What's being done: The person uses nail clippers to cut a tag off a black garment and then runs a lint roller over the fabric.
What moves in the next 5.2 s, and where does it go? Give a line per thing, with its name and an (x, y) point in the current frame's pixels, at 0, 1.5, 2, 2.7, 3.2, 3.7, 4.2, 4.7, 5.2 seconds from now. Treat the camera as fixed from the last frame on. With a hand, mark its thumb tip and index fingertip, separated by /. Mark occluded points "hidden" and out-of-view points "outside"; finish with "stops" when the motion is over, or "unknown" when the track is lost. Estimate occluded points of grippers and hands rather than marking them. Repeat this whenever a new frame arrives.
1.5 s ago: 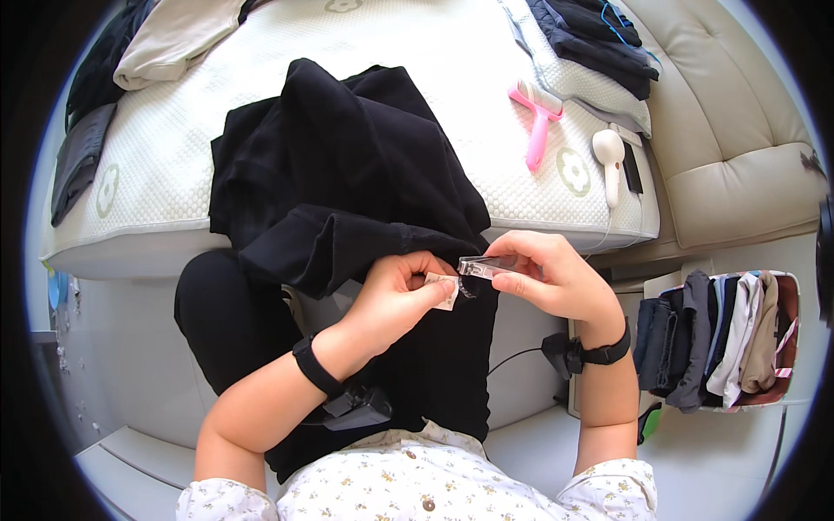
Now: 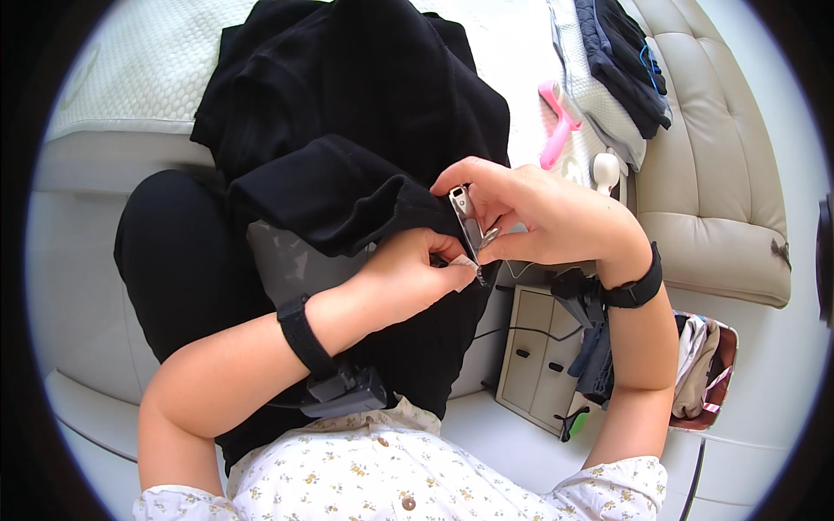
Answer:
silver nail clippers: (470, 227) (472, 226) (472, 225) (470, 235) (537, 185) (481, 257) (478, 264) (479, 262) (490, 263)
white garment tag: (464, 268) (461, 265) (461, 262) (456, 262) (454, 260) (441, 289) (438, 296) (438, 293) (447, 289)
left hand: (474, 275)/(464, 280) (473, 268)/(469, 270) (474, 266)/(471, 269) (469, 267)/(466, 270) (461, 266)/(456, 270) (449, 286)/(448, 289) (445, 288)/(441, 293) (448, 283)/(442, 290) (455, 283)/(444, 285)
right hand: (494, 253)/(448, 195) (482, 244)/(455, 195) (486, 240)/(451, 189) (481, 247)/(455, 203) (537, 212)/(557, 139) (497, 260)/(490, 238) (491, 265)/(488, 252) (501, 261)/(489, 244) (515, 263)/(501, 245)

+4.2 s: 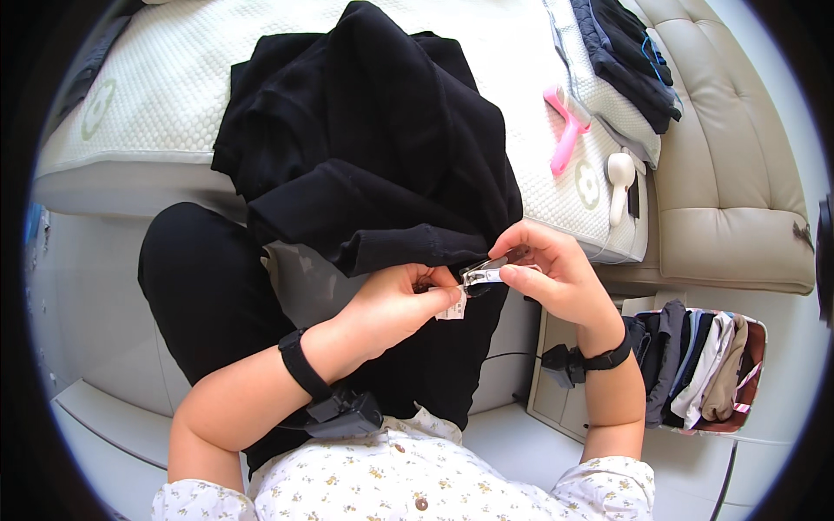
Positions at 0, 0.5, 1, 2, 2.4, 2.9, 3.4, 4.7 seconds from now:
silver nail clippers: (489, 271) (488, 269) (497, 268) (530, 213) (476, 235) (447, 224) (442, 222) (451, 236)
black garment: (369, 141) (367, 143) (370, 138) (362, 70) (398, 78) (405, 90) (411, 93) (437, 106)
white garment tag: (452, 303) (449, 300) (454, 295) (436, 186) (444, 201) (420, 187) (418, 201) (420, 236)
left hand: (458, 295)/(455, 301) (459, 289)/(454, 297) (462, 289)/(451, 291) (424, 175)/(412, 181) (435, 205)/(411, 214) (418, 199)/(397, 205) (417, 201)/(393, 209) (402, 196)/(409, 180)
right hand: (501, 271)/(499, 258) (509, 266)/(497, 251) (520, 267)/(507, 250) (539, 244)/(505, 206) (468, 260)/(448, 224) (431, 253)/(428, 223) (427, 248)/(417, 224) (437, 258)/(434, 242)

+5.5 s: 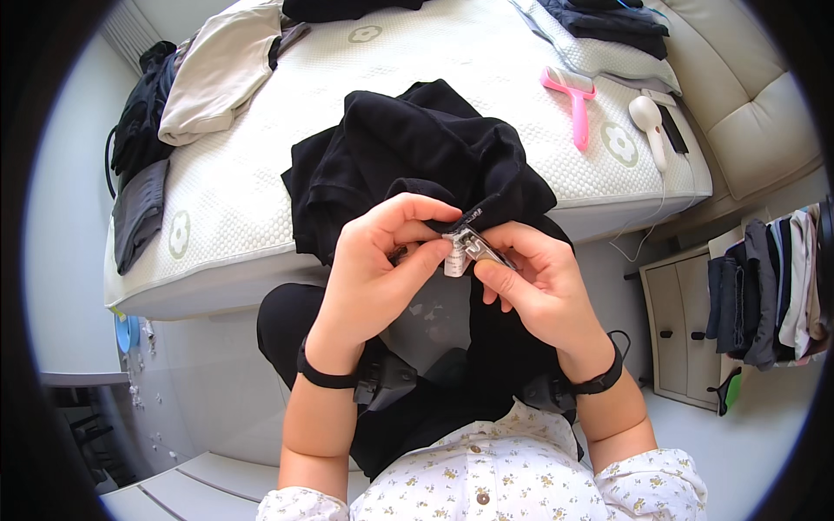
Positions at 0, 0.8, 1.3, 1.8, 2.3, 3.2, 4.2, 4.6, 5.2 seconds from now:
silver nail clippers: (480, 247) (479, 241) (477, 238) (502, 217) (469, 195) (510, 215) (523, 222) (540, 139) (542, 154)
black garment: (414, 159) (411, 160) (410, 157) (402, 155) (377, 146) (385, 161) (402, 176) (411, 179) (421, 171)
white garment tag: (455, 257) (456, 245) (454, 241) (448, 233) (446, 222) (459, 244) (431, 252) (369, 285) hidden
left hand: (445, 242)/(451, 212) (449, 234)/(455, 203) (445, 232)/(453, 200) (442, 228)/(450, 189) (439, 214)/(436, 177) (455, 231)/(443, 209) (473, 249)/(465, 256) (412, 276)/(376, 243) (455, 252)/(442, 245)
right hand: (478, 268)/(473, 254) (472, 262)/(467, 248) (469, 262)/(466, 240) (489, 243)/(482, 220) (465, 216)/(471, 188) (483, 238)/(487, 214) (500, 251)/(496, 227) (530, 144)/(524, 140) (527, 163)/(521, 160)

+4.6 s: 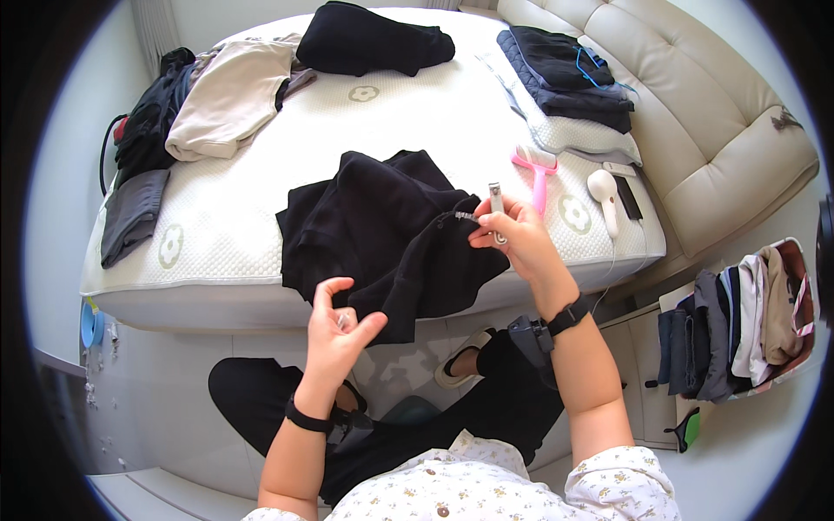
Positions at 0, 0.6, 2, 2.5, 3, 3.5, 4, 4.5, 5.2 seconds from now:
silver nail clippers: (498, 208) (499, 221) (450, 228) (394, 241) (389, 233) (392, 222) (389, 223) (396, 223) (562, 178)
black garment: (388, 234) (404, 225) (380, 235) (372, 226) (368, 220) (366, 218) (367, 219) (367, 222) (383, 226)
white garment tag: (344, 319) hidden hidden (356, 229) (354, 236) (357, 237) (354, 241) (340, 243) hidden
left hand: (382, 315)/(353, 285) (419, 299)/(409, 293) (390, 205)/(381, 205) (369, 219)/(369, 225) (368, 226)/(371, 231) (373, 226)/(375, 234) (370, 229)/(372, 237) (361, 227)/(361, 232) (304, 241)/(304, 252)
right hand: (489, 213)/(484, 209) (485, 228)/(480, 225) (442, 244)/(446, 230) (391, 242)/(390, 246) (390, 245)/(396, 226) (402, 231)/(398, 208) (398, 229)/(395, 214) (400, 231)/(401, 218) (552, 183)/(557, 174)

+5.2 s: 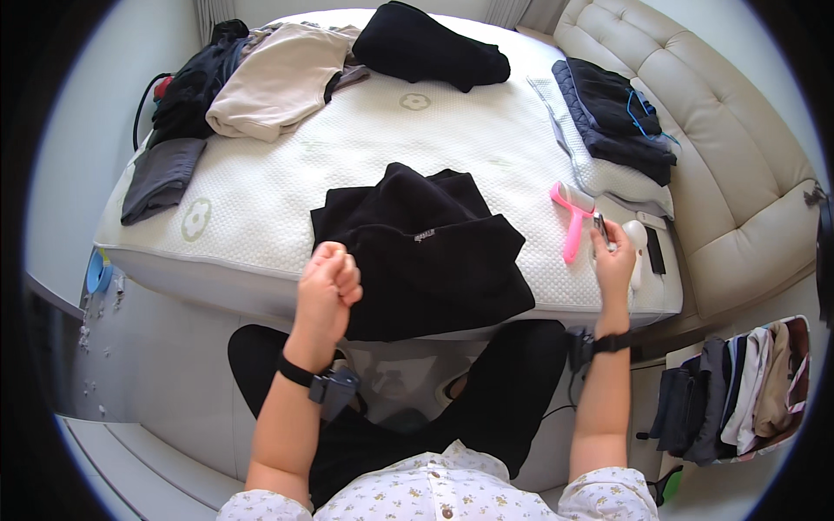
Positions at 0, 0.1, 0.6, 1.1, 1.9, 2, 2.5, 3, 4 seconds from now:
silver nail clippers: (601, 228) (622, 246) (615, 253) (599, 268) hidden hidden hidden hidden hidden
black garment: (420, 255) (420, 255) (420, 256) (415, 255) (406, 254) (407, 254) (410, 255) (402, 258) (392, 262)
pink lint roller: (573, 215) (573, 215) (577, 206) (394, 261) (389, 243) (425, 236) (367, 272) (378, 266) (504, 176)
left hand: (340, 247)/(339, 258) (329, 240)/(332, 249) (341, 248)/(342, 255) (327, 239)/(327, 245) (324, 246)/(324, 251) unknown
right hand: (591, 231)/(597, 223) (611, 250)/(617, 245) (578, 226)/(582, 219) (462, 262)/(452, 237) (467, 245)/(464, 228) (511, 243)/(506, 226) (524, 275)/(516, 243) (475, 248)/(483, 239) (569, 191)/(554, 200)

